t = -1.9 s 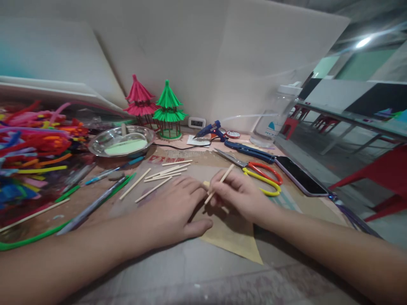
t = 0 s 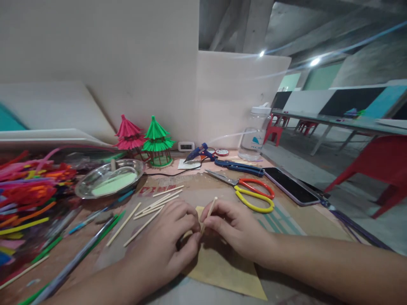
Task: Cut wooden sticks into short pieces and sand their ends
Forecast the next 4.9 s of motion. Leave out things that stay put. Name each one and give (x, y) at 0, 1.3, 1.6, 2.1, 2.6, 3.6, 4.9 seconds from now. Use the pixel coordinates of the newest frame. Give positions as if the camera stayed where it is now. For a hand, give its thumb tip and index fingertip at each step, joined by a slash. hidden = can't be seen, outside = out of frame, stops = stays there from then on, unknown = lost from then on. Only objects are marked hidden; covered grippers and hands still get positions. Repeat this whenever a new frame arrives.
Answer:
short wooden stick: (143, 227) (207, 224) (205, 240) (205, 251) (227, 199) (216, 219) (210, 218)
left hand: (196, 233)/(199, 241) (203, 236)/(202, 245) (204, 243)/(201, 255) (210, 235)/(199, 245) (202, 224)/(204, 226) (198, 239)/(204, 227) (198, 242)/(202, 233)
right hand: (202, 220)/(203, 227) (204, 226)/(197, 228) (205, 235)/(202, 238) (214, 236)/(196, 233) (218, 199)/(214, 216) (208, 226)/(213, 238) (204, 226)/(208, 237)

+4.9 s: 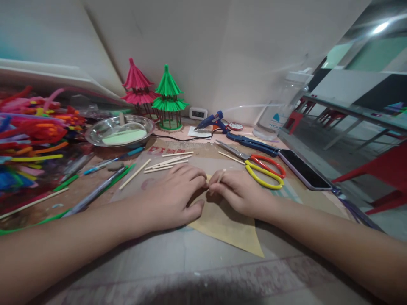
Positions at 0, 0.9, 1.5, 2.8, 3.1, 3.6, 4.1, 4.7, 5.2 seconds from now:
short wooden stick: (218, 181) (224, 174) (229, 170) (215, 186) (217, 184) (217, 184) (216, 186) (215, 184) (214, 183)
left hand: (202, 201)/(206, 194) (206, 188)/(210, 192) (208, 203)/(205, 209) (202, 202)/(210, 192) (202, 203)/(208, 194) stops
right hand: (211, 187)/(213, 198) (219, 170)/(222, 174) (227, 163)/(227, 172) (209, 191)/(213, 199) (209, 190)/(214, 197) (208, 188)/(213, 198) (208, 191)/(212, 200) (207, 189)/(211, 201) (205, 186)/(208, 194)

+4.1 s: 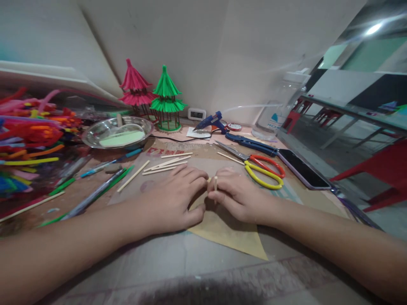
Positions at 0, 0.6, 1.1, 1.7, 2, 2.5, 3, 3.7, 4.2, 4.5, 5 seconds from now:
short wooden stick: (216, 186) (214, 185) (213, 183) (212, 183) (233, 160) (226, 173) (227, 173) (212, 188) (213, 182) (211, 184) (213, 180)
left hand: (203, 205)/(208, 193) (202, 205)/(206, 194) (202, 205)/(206, 194) (204, 205)/(205, 194) (203, 206)/(210, 184) (202, 206)/(207, 184) (203, 205)/(207, 181) (202, 204)/(206, 193) stops
right hand: (207, 192)/(211, 201) (207, 190)/(211, 202) (204, 187)/(207, 195) (204, 187)/(208, 195) (227, 158)/(226, 171) (219, 171)/(221, 184) (219, 170)/(224, 182) (203, 190)/(209, 200) (204, 187)/(209, 196) stops

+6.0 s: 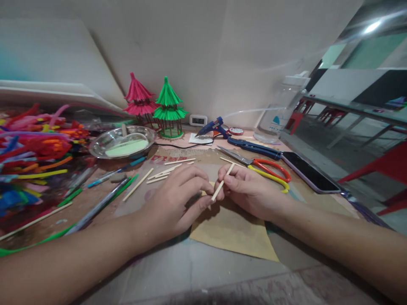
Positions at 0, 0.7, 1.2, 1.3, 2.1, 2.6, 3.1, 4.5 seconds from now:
short wooden stick: (223, 181) (226, 185) (226, 185) (225, 185) (214, 182) (215, 198) (217, 184) (258, 194)
left hand: (210, 196)/(214, 200) (218, 202)/(214, 199) (213, 203)/(212, 206) (213, 203)/(212, 206) (207, 188)/(208, 186) (215, 193)/(210, 199) (209, 185)/(202, 198) (210, 218)/(211, 197)
right hand: (224, 178)/(222, 182) (228, 182)/(230, 184) (211, 197)/(214, 203) (210, 196)/(214, 204) (220, 190)/(218, 199) (217, 209)/(209, 213) (229, 193)/(226, 191) (255, 198)/(261, 208)

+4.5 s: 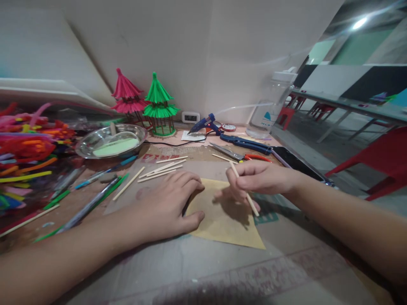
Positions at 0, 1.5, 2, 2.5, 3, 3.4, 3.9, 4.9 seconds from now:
short wooden stick: (244, 189) (218, 183) (218, 181) (218, 182) (219, 178) (231, 164) (226, 166) (205, 209)
left hand: (201, 214)/(203, 194) (201, 216)/(203, 194) (201, 216)/(203, 193) (201, 215)/(203, 193) (200, 216)/(203, 193) (201, 215)/(203, 195) (205, 212)/(204, 193) (205, 192)/(201, 203)
right hand: (240, 192)/(247, 202) (211, 184)/(215, 196) (211, 183)/(215, 194) (211, 184)/(214, 195) (212, 181)/(216, 192) (230, 146)/(228, 166) (228, 156)/(225, 168) (202, 210)/(198, 216)

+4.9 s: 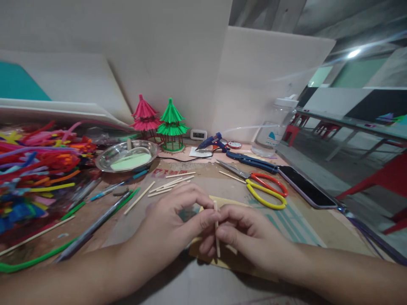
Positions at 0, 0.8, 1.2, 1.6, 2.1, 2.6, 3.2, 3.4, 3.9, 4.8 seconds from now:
short wooden stick: (217, 229) (241, 191) (239, 203) (237, 204) (233, 195) (229, 197) (227, 202) stops
left hand: (216, 211)/(213, 222) (215, 205)/(215, 218) (222, 221)/(226, 230) (223, 226)/(225, 234) (213, 217)/(216, 211) (210, 227)/(210, 209) (206, 225)/(209, 210) (207, 226)/(210, 210) (210, 227)/(210, 211) (218, 218)/(220, 216)
right hand: (215, 230)/(209, 235) (235, 192)/(228, 202) (235, 187)/(234, 200) (227, 188)/(234, 198) (226, 193)/(228, 204) (220, 199)/(226, 206) (230, 183)/(215, 185) (230, 182)/(215, 189) (218, 204)/(223, 213) (230, 187)/(228, 199)

